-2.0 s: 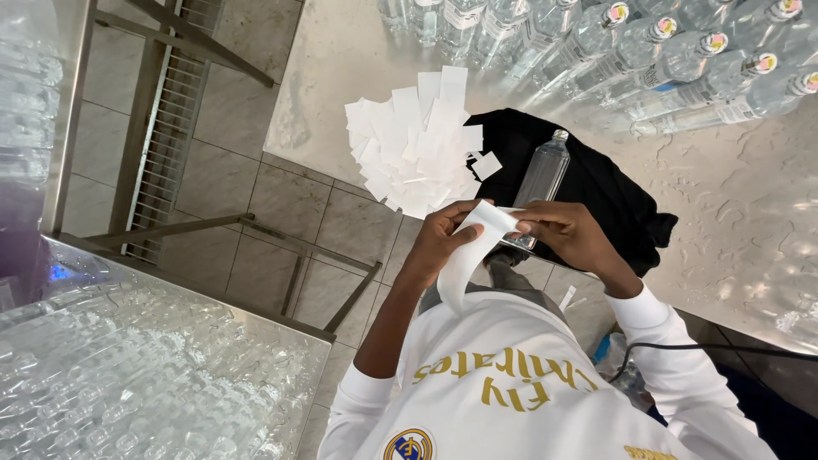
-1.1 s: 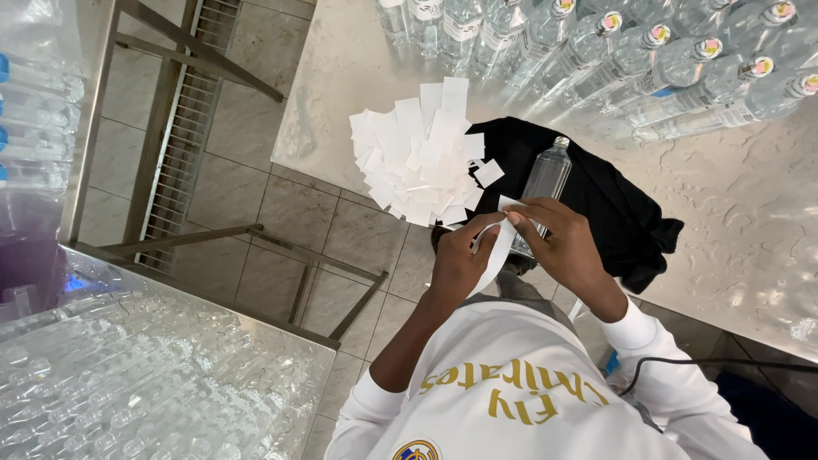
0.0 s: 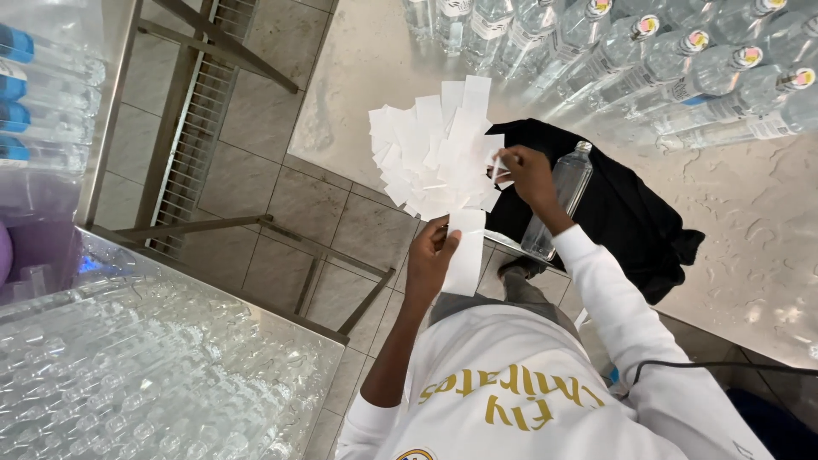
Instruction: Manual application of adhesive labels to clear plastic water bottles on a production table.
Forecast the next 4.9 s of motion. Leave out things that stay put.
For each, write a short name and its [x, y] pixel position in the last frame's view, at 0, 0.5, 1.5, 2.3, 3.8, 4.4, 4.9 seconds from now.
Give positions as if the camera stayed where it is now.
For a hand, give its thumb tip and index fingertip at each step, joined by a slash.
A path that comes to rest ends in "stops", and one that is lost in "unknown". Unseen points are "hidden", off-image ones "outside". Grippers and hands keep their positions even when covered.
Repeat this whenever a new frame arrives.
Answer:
blue and white adhesive label: [465, 252] [462, 226] [546, 211] [542, 199] [534, 206] [546, 219] [528, 221]
long white backing strip: hidden hidden hidden [554, 207] [569, 181] [570, 193] [529, 210]
left hand: [455, 233]/[456, 217] [439, 213]/[444, 205] [549, 219]/[554, 214] [536, 213]/[538, 221] [538, 220]/[540, 213] [548, 223]/[541, 207] [531, 220]/[532, 208]
right hand: [501, 152]/[495, 152] [490, 177]/[482, 161] [564, 226]/[559, 213] [574, 220]/[571, 212] [549, 248]/[563, 217] [581, 226]/[567, 245] [559, 238]/[565, 211]

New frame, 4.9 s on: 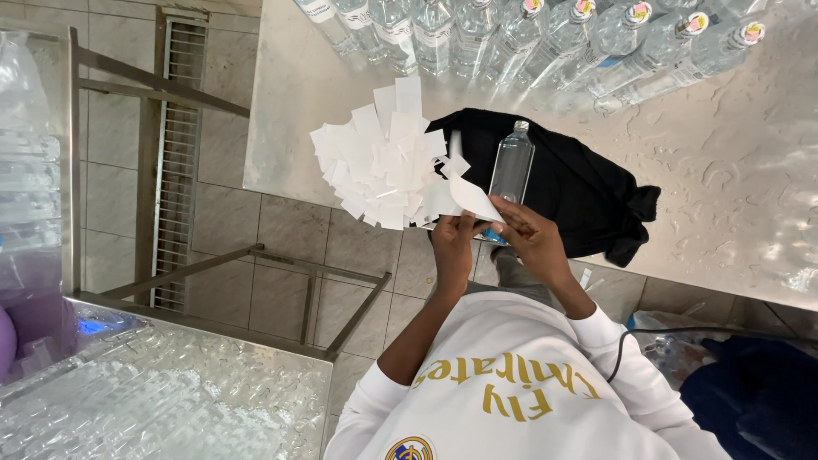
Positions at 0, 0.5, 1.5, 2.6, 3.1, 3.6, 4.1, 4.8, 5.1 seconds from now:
blue and white adhesive label: [465, 212] [469, 204] [371, 223] [527, 190] [526, 167] [526, 162] [523, 164] [526, 161] [527, 155]
long white backing strip: [473, 198] [486, 160] [378, 132] [361, 109] stops
left hand: [469, 210]/[471, 198] [466, 206]/[470, 194] [381, 232]/[355, 215] [491, 189]/[490, 193] [487, 169]/[485, 180] [488, 160]/[485, 163] [487, 163]/[485, 167] [496, 154]/[496, 167] [493, 151]/[500, 153]
right hand: [495, 224]/[497, 196] [506, 206]/[502, 199] [414, 165]/[414, 149] [554, 195]/[550, 220] [547, 167]/[545, 178] [546, 162]/[541, 171] [544, 165]/[540, 172] [544, 159]/[543, 191] [562, 147]/[557, 163]

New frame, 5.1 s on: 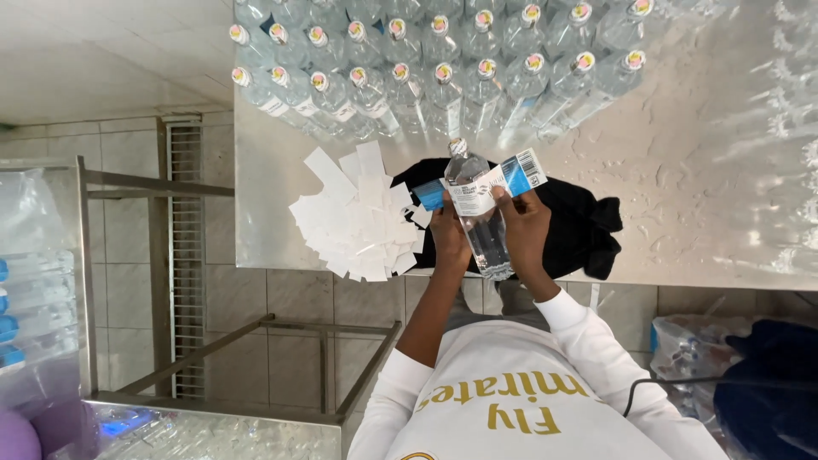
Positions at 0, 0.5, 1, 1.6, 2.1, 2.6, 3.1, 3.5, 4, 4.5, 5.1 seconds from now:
clear plastic water bottle: [477, 208] [524, 197] [571, 221] [695, 205] [704, 253] [684, 246] [385, 227] [185, 115] outside outside outside
blue and white adhesive label: [476, 193] [518, 203] [553, 207] [672, 206] [692, 234] [678, 252] [404, 227] hidden hidden hidden hidden
left hand: [449, 194]/[457, 193] [496, 192]/[501, 201] [541, 198]/[556, 190] [643, 210]/[603, 169] [759, 289]/[728, 220] [700, 312]/[689, 263] [413, 261]/[377, 208] [225, 115]/[177, 103] outside outside [304, 214]/[295, 192]
right hand: [496, 183]/[498, 196] [518, 225]/[562, 170] [557, 275]/[612, 200] [625, 254]/[626, 218] [643, 220]/[636, 195] [634, 240]/[633, 198] [446, 252]/[425, 188] [491, 262]/[495, 226] [534, 303]/[549, 279] [580, 224]/[583, 208] outside

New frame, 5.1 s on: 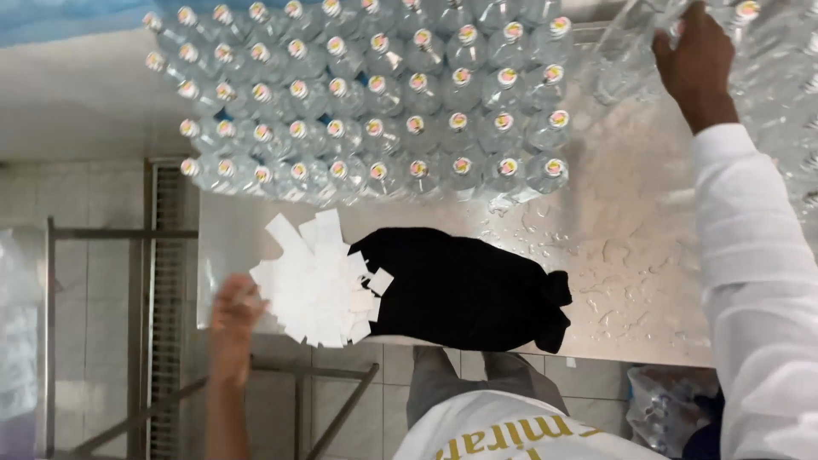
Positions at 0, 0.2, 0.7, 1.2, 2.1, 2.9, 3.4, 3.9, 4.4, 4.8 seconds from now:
clear plastic water bottle: [654, 61] [629, 101] [501, 301] [426, 288] [412, 275] [455, 278] [459, 265] stops
blue and white adhesive label: hidden hidden hidden hidden outside outside [504, 415] outside outside [365, 447]
left hand: [241, 304]/[237, 278] [354, 348]/[352, 329] [386, 331]/[394, 318] [372, 333]/[376, 324] [431, 299]/[391, 273] [477, 304]/[436, 277] [516, 435]/[481, 387] outside outside [349, 419]/[341, 404]
right hand: [660, 35]/[682, 26] [650, 94]/[664, 78] [517, 248]/[521, 253] [479, 266]/[483, 272] outside outside [514, 405]/[496, 386] outside outside outside/[320, 444]

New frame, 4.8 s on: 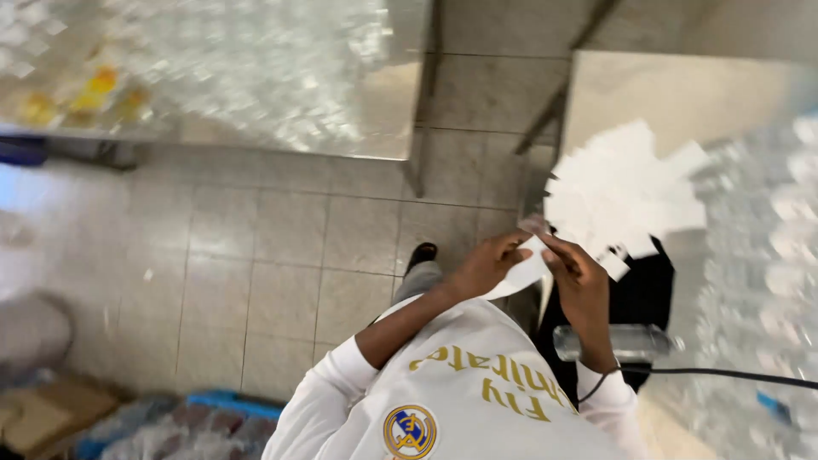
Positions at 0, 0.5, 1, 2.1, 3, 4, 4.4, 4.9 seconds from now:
blue and white adhesive label: [519, 271] [600, 286] [606, 196] [659, 233] [660, 290] [651, 229] [625, 158] [648, 191]
short white backing strip: hidden hidden hidden [690, 245] [702, 333] [730, 296] [702, 188] [704, 189]
left hand: [532, 249]/[536, 235] [608, 275]/[613, 271] [617, 183]/[617, 186] [669, 246]/[664, 253] [637, 269]/[638, 276] [644, 218]/[638, 232] [616, 155]/[611, 169] [640, 178]/[630, 195]
right hand: [547, 251]/[544, 236] [680, 295]/[670, 289] [689, 189]/[679, 194] [677, 262]/[675, 255] [687, 363]/[673, 343] [680, 281]/[668, 262] [671, 202]/[669, 203] [663, 223]/[655, 210]

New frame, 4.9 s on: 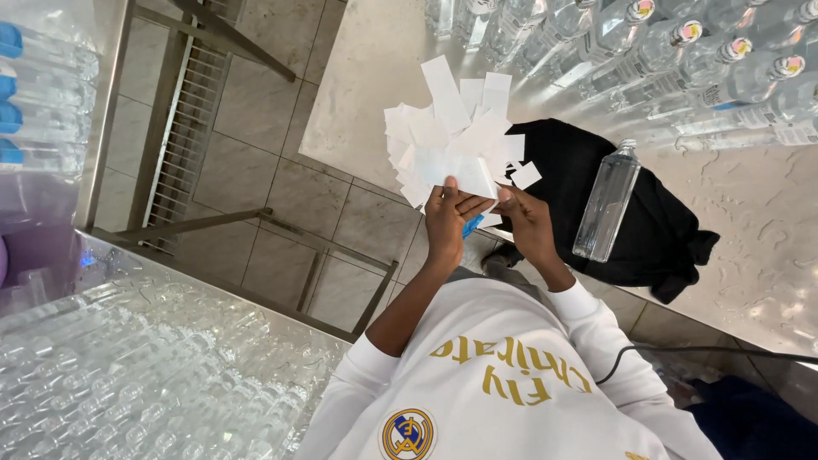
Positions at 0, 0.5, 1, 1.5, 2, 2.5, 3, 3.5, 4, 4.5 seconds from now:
blue and white adhesive label: [464, 180] [473, 193] [504, 205] [472, 191] [414, 147] [576, 183] [634, 207] [629, 183] [624, 181] [619, 181]
short white backing strip: hidden hidden [545, 200] [517, 181] [472, 130] hidden hidden hidden hidden hidden
left hand: [449, 182]/[462, 187] [516, 217]/[498, 194] [493, 215]/[496, 209] [453, 196]/[459, 190] [417, 173]/[409, 158] [565, 228]/[572, 221] [591, 198]/[581, 194] [594, 175]/[580, 180] [593, 172]/[581, 175] [587, 175]/[576, 177]
right hand: [503, 189]/[486, 183] [519, 206]/[514, 199] [555, 225]/[540, 207] [513, 209]/[507, 229] [486, 150]/[492, 145] [601, 188]/[595, 187] [666, 203]/[651, 212] [658, 177]/[662, 178] [649, 177]/[660, 178] [649, 176]/[659, 176]

